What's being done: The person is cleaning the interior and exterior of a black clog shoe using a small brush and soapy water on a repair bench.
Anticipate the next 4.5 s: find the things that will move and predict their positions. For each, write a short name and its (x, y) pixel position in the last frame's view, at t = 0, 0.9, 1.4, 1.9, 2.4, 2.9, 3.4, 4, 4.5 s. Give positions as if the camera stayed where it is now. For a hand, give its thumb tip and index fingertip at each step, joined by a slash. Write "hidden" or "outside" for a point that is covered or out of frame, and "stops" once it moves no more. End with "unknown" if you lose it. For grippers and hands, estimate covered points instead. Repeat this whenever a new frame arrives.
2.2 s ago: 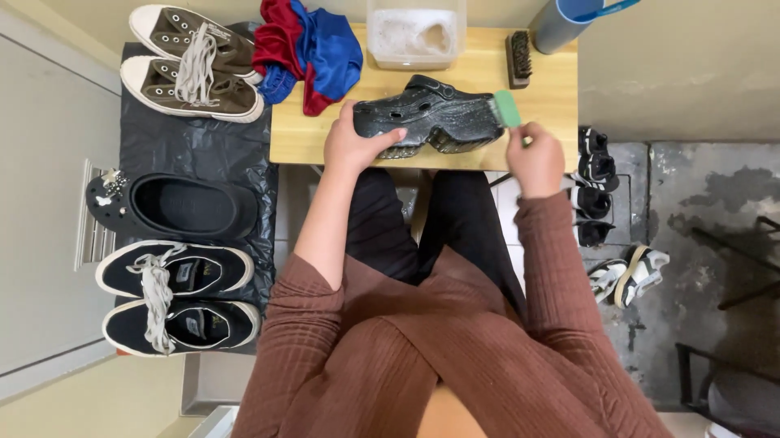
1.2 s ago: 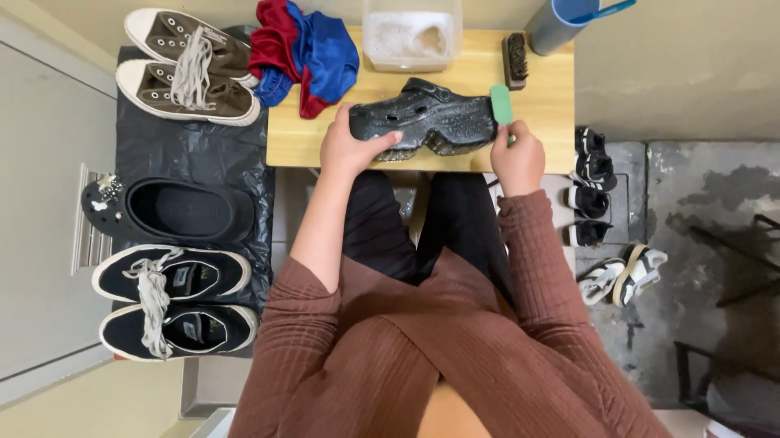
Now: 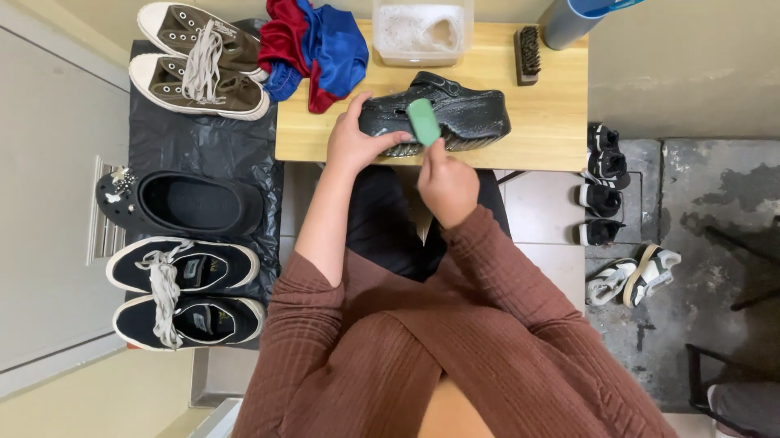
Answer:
small green scrub brush: (427, 128) (406, 133) (424, 121) (382, 135) (465, 117) (501, 124) (502, 105) (400, 113) (401, 99)
left hand: (411, 134)/(370, 90) (402, 128)/(370, 89) (333, 97)/(369, 92) (334, 99)/(371, 94) (397, 121)/(371, 93) (395, 120)/(369, 92) (395, 118)/(368, 90) (399, 133)/(363, 100) (400, 133)/(362, 102)
right hand: (426, 154)/(436, 145) (411, 159)/(418, 155) (426, 144)/(434, 142) (389, 160)/(399, 158) (468, 138)/(474, 137) (514, 141)/(514, 150) (506, 121)/(506, 126) (405, 136)/(414, 139) (407, 117)/(417, 121)

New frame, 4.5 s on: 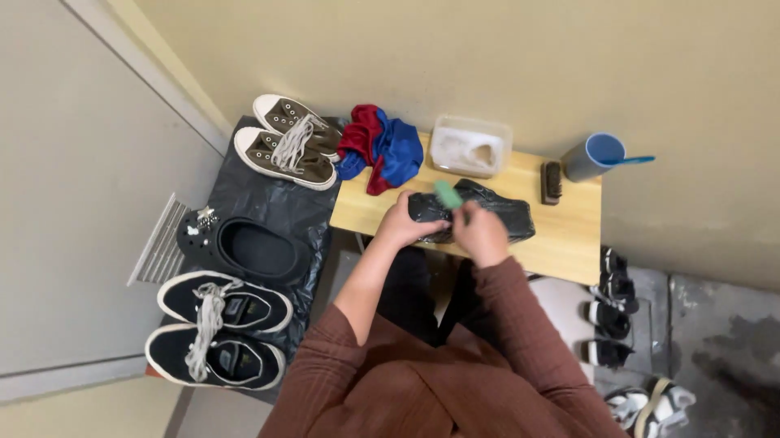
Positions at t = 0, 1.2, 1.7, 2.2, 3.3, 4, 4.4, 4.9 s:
small green scrub brush: (450, 198) (532, 218) (533, 221) (529, 215) (521, 217) (493, 159) (503, 155) (508, 155)
right hand: (453, 213)/(459, 218) (536, 233)/(536, 235) (532, 238)/(534, 241) (528, 230)/(530, 234) (522, 234)/(522, 236) (501, 167)/(506, 170) (509, 164)/(514, 167) (514, 168)/(518, 170)

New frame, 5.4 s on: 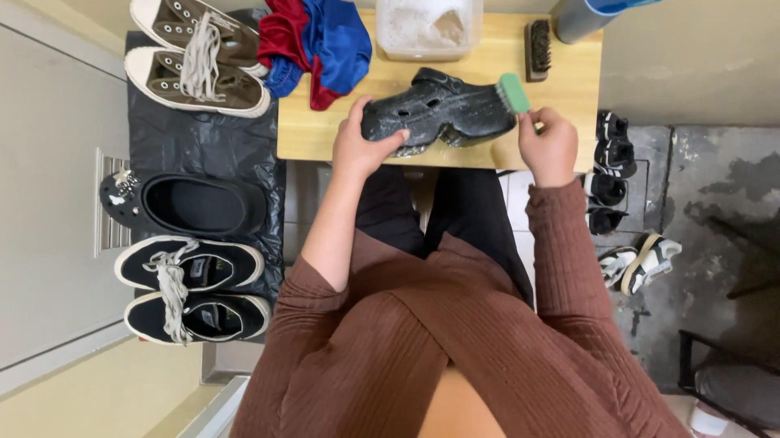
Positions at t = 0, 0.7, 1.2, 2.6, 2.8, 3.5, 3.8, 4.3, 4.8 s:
small green scrub brush: (517, 99) (491, 123) (512, 108) (491, 110) (468, 122) (504, 107) (498, 104) (489, 114) (516, 92)
right hand: (524, 115)/(526, 122) (500, 147)/(504, 146) (517, 128)/(518, 128) (496, 131)/(501, 135) (473, 147)/(478, 150) (505, 130)/(508, 136) (501, 124)/(503, 128) (499, 134)/(498, 131) (519, 108)/(519, 119)

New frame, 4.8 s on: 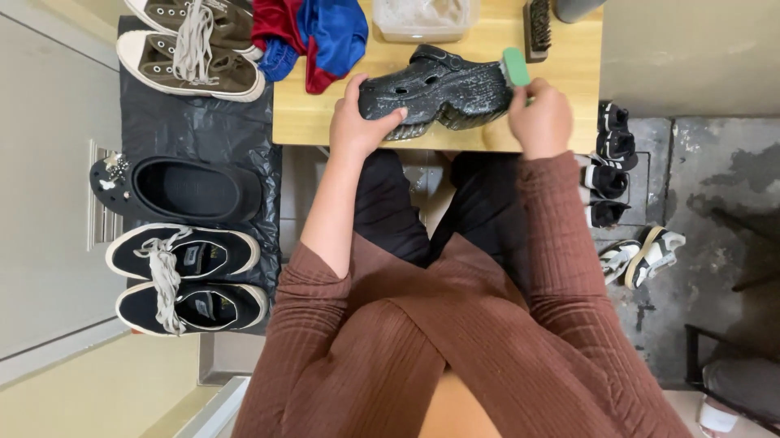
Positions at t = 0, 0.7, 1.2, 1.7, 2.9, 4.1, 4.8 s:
small green scrub brush: (517, 72) (512, 89) (510, 98) (498, 81) (521, 85) (498, 83) (480, 90)
right hand: (520, 88)/(520, 100) (517, 109)/(518, 113) (525, 118)/(523, 128) (509, 96)/(512, 103) (527, 103)/(525, 113) (503, 102)/(508, 108) (485, 117)/(490, 117)

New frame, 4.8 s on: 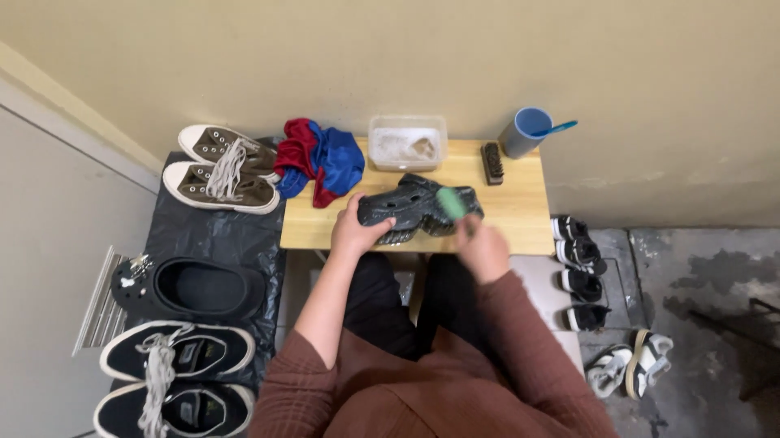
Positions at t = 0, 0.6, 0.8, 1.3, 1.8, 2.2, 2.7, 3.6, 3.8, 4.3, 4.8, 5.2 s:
small green scrub brush: (453, 207) (447, 212) (475, 200) (438, 211) (456, 209) (466, 207) (416, 217) (435, 202) (413, 215) (433, 203) (409, 219) (414, 211)
right hand: (459, 226)/(464, 227) (449, 232)/(454, 232) (477, 214)/(481, 219) (442, 232)/(447, 236) (463, 227)/(467, 230) (469, 222)/(473, 224) (421, 240)/(425, 237) (441, 221)/(445, 219) (423, 233)/(427, 231) (435, 222)/(440, 221) (416, 239)/(419, 234) (419, 230)/(422, 228)

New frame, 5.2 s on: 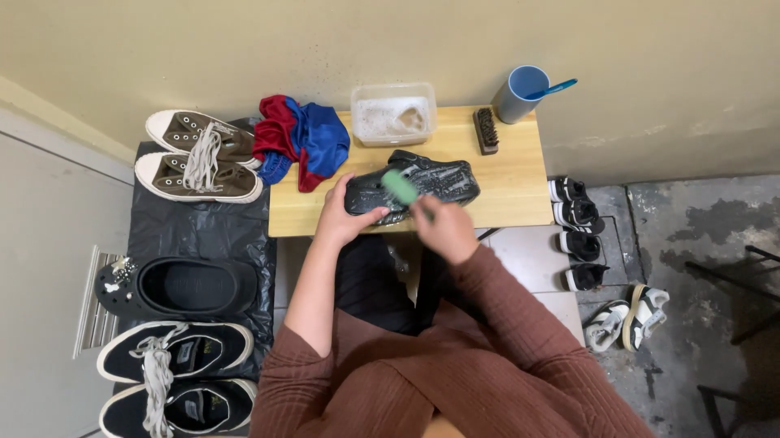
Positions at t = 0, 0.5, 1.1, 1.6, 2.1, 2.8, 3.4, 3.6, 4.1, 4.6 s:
small green scrub brush: (403, 190) (408, 180) (392, 195) (418, 177) (405, 193) (446, 187) (474, 172) (452, 193) (488, 185) (472, 183)
left hand: (387, 212)/(353, 171) (388, 214)/(354, 172) (386, 215)/(349, 173) (386, 215)/(347, 174) (387, 218)/(351, 175) (378, 207)/(343, 189) (378, 206)/(343, 189) (377, 205)/(343, 189) stops
right hand: (410, 209)/(414, 207) (414, 200)/(420, 197) (400, 214)/(405, 211) (421, 196)/(426, 194) (414, 214)/(419, 213) (452, 205)/(455, 208) (480, 187)/(482, 191) (464, 209)/(468, 212) (493, 200)/(494, 205) (477, 202)/(477, 207)

